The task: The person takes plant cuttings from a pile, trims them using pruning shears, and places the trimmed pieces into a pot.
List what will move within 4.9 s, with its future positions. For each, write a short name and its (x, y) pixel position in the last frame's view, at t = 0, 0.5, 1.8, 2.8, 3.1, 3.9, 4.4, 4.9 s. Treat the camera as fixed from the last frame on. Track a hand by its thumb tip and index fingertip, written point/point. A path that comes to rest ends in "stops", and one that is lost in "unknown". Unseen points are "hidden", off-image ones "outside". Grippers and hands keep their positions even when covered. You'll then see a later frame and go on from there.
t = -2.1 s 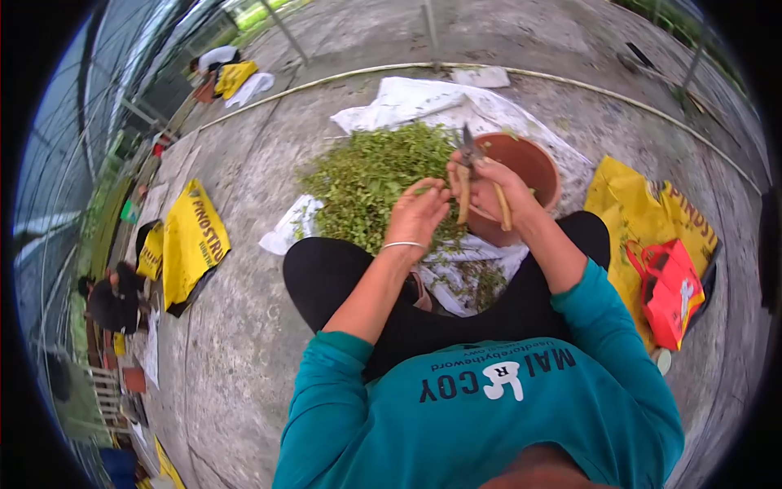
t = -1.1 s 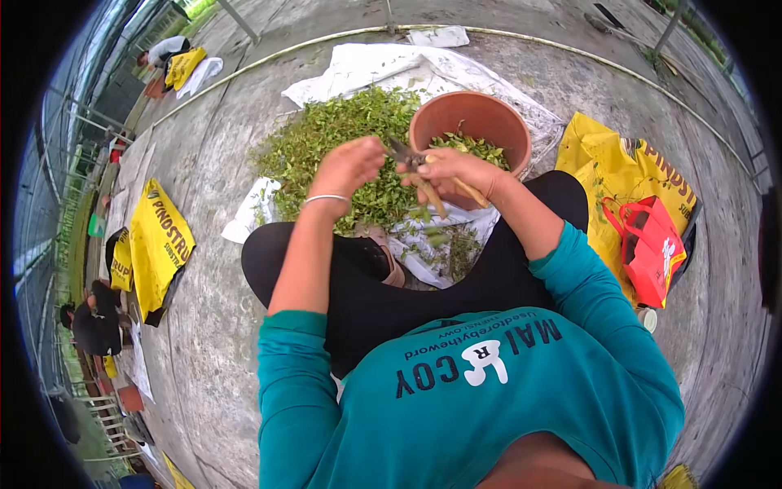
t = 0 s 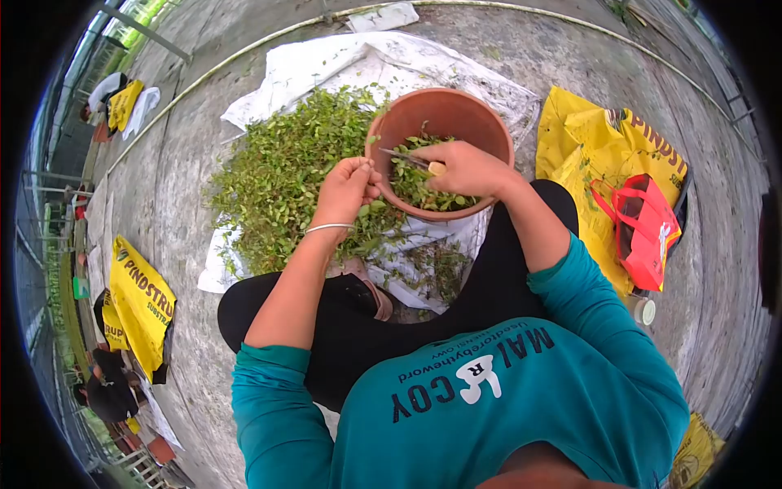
pruning shears with tan handles: (422, 163) (425, 173) (392, 193) (409, 198) (437, 162) (425, 156) (401, 185) (409, 191)
small leafy plant cutting: (371, 152) (396, 169) (296, 140) (369, 181) (384, 164) (382, 172) (356, 192) (380, 174)
left hand: (367, 168)/(376, 169) (387, 181)/(394, 182) (291, 140)/(295, 131) (359, 162)/(370, 159) (383, 171)/(392, 170) (377, 185)/(386, 186) (345, 192)/(354, 191) (375, 183)/(386, 188)
right hand: (432, 188)/(418, 175) (441, 190)/(431, 173) (392, 183)/(365, 189) (411, 225)/(396, 211) (442, 181)/(441, 173) (431, 177)/(432, 161) (401, 198)/(406, 189) (414, 208)/(418, 195)

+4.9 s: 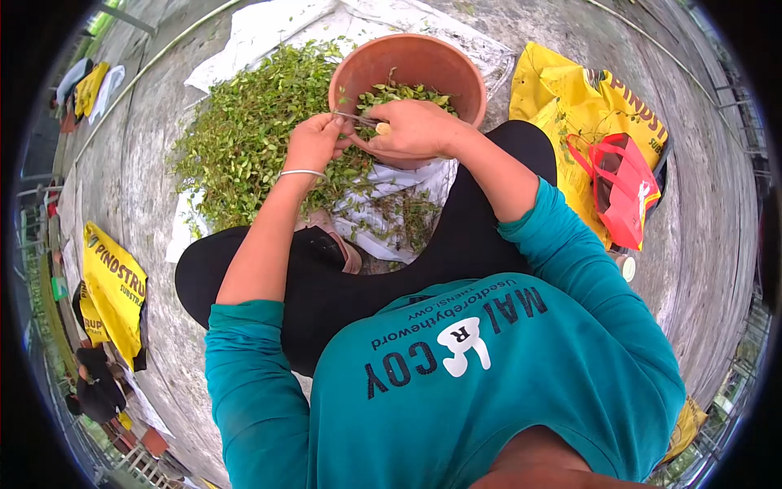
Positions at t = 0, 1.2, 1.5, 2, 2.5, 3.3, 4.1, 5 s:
pruning shears with tan handles: (373, 125) (390, 121) (390, 124) (404, 114) (380, 136) (407, 116) (372, 142) (397, 112)
small leafy plant cutting: (342, 111) (357, 116) (363, 120) (364, 126) (354, 122) (369, 141) (334, 137) (365, 137)
left hand: (337, 121)/(349, 126) (353, 117)/(360, 114) (365, 123)/(369, 112) (363, 119)/(371, 120) (350, 105)/(361, 106) (366, 122)/(371, 127) (320, 116)/(330, 117) (363, 129)/(368, 134)
right hand: (378, 141)/(383, 130) (396, 140)/(404, 129) (396, 141)/(403, 129) (405, 130)/(418, 123) (387, 154)/(397, 144) (409, 128)/(422, 124) (375, 154)/(385, 145) (400, 126)/(413, 121)

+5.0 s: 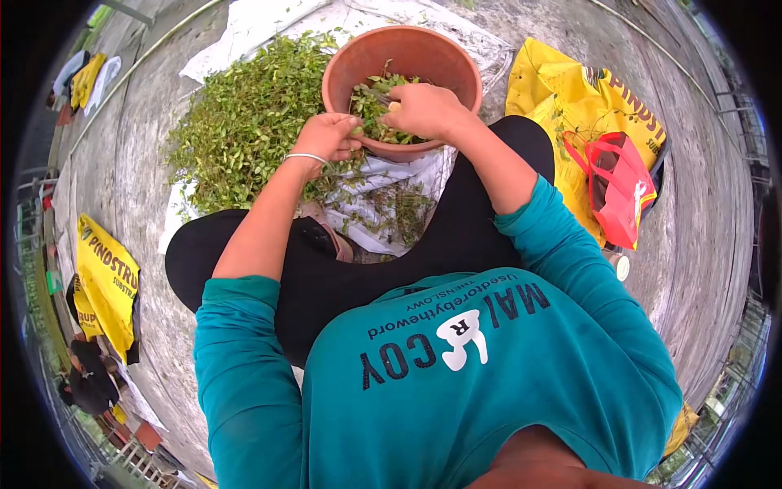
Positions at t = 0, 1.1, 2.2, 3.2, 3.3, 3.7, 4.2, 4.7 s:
pruning shears with tan handles: (390, 104) (362, 130) (379, 110) (377, 107) (377, 104) (381, 102) (377, 109) (371, 111)
small leafy plant cutting: (357, 128) (324, 119) (343, 122) (346, 122) (347, 122) (329, 115) (337, 111) (342, 107)
left hand: (355, 120)/(360, 125) (320, 101)/(332, 106) (339, 115)/(344, 120) (342, 116)/(345, 121) (342, 117)/(345, 121) (329, 101)/(337, 97) (337, 111)/(342, 101) (338, 113)/(345, 101)
right hand: (392, 117)/(406, 113) (367, 148)/(376, 137) (385, 126)/(395, 119) (380, 128)/(392, 125) (380, 123)/(395, 119) (384, 120)/(396, 115) (380, 129)/(391, 122) (373, 129)/(385, 124)

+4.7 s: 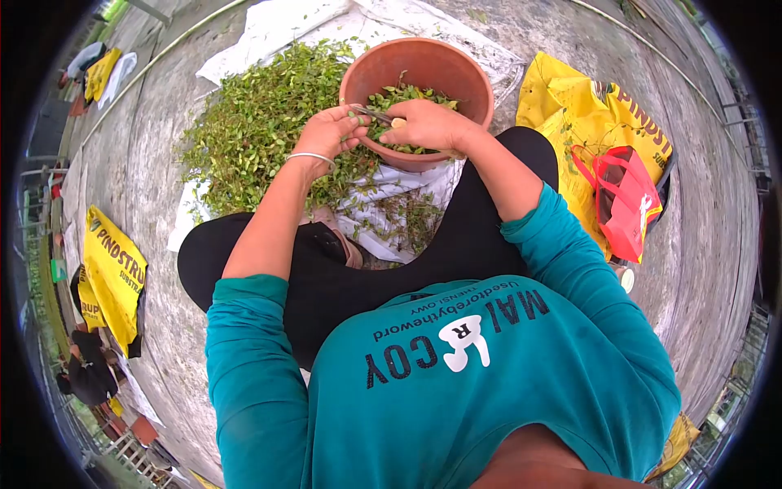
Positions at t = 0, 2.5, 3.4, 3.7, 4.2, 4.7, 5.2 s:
pruning shears with tan handles: (387, 120) hidden (371, 188) (377, 192) (383, 202) (389, 207) (363, 194)

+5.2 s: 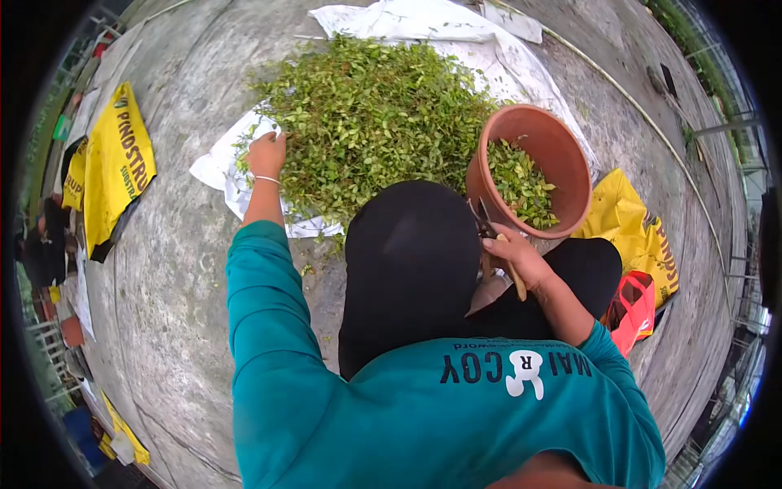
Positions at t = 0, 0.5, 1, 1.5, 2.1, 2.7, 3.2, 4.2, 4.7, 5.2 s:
pruning shears with tan handles: (495, 242) (493, 241) (494, 243) (489, 239) (493, 244) (501, 243) (503, 243) (494, 287) (502, 290) (577, 208)
thin green plant sprig: hidden hidden hidden hidden hidden hidden hidden (301, 77) (345, 47) (475, 120)
left hand: (277, 136)/(266, 136) (251, 159)/(258, 152) (267, 102)/(260, 82) (341, 127)/(340, 127) (341, 126)/(340, 123) (419, 70)/(414, 67) (395, 76)/(399, 70) (290, 82)/(279, 80) (327, 22)/(338, 23) (459, 119)/(464, 117)
right hand: (486, 241)/(474, 231) (482, 244)/(469, 232) (483, 248)/(470, 233) (480, 248)/(469, 231) (484, 259)/(470, 234) (493, 255)/(481, 225) (496, 253)/(485, 223) (489, 310)/(481, 271) (492, 313)/(485, 277) (574, 221)/(545, 180)

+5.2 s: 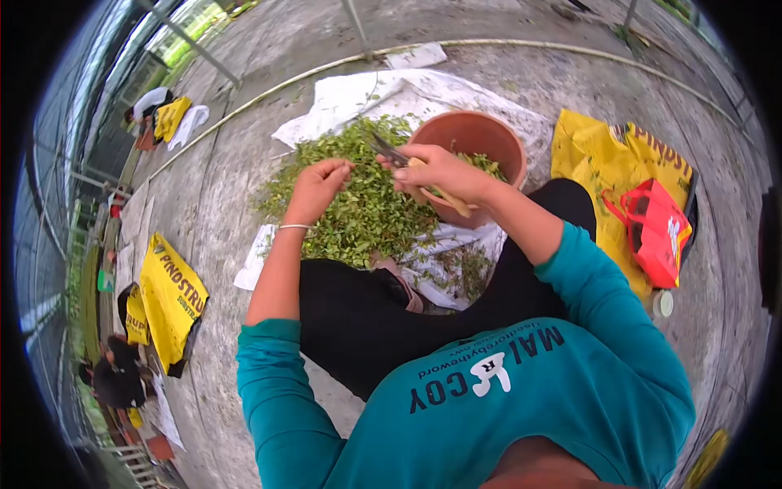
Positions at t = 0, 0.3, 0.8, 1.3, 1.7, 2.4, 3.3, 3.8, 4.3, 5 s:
pruning shears with tan handles: (409, 167) (412, 171) (432, 134) (464, 122) (425, 198) (474, 176) (462, 184) (464, 185) (449, 191) (444, 184)
thin green plant sprig: (354, 163) (387, 177) (375, 175) (390, 180) (403, 185) (444, 183) (444, 180) (443, 179) (436, 185) (424, 185)
left hand: (342, 169)/(349, 165) (377, 193)/(383, 190) (362, 188)/(368, 182) (316, 187)/(318, 176) (395, 159)/(400, 165) (438, 185)/(435, 194) (440, 181)/(441, 176) (437, 178)/(435, 173) (428, 171)/(431, 168) (416, 178)/(419, 183)
right hand: (397, 176)/(383, 168) (399, 173)/(385, 168) (423, 134)/(410, 130) (462, 117)/(444, 114) (427, 214)/(410, 202) (479, 188)/(479, 181) (470, 198)/(477, 193) (472, 198)/(483, 194) (458, 198)/(467, 198) (449, 194)/(459, 191)

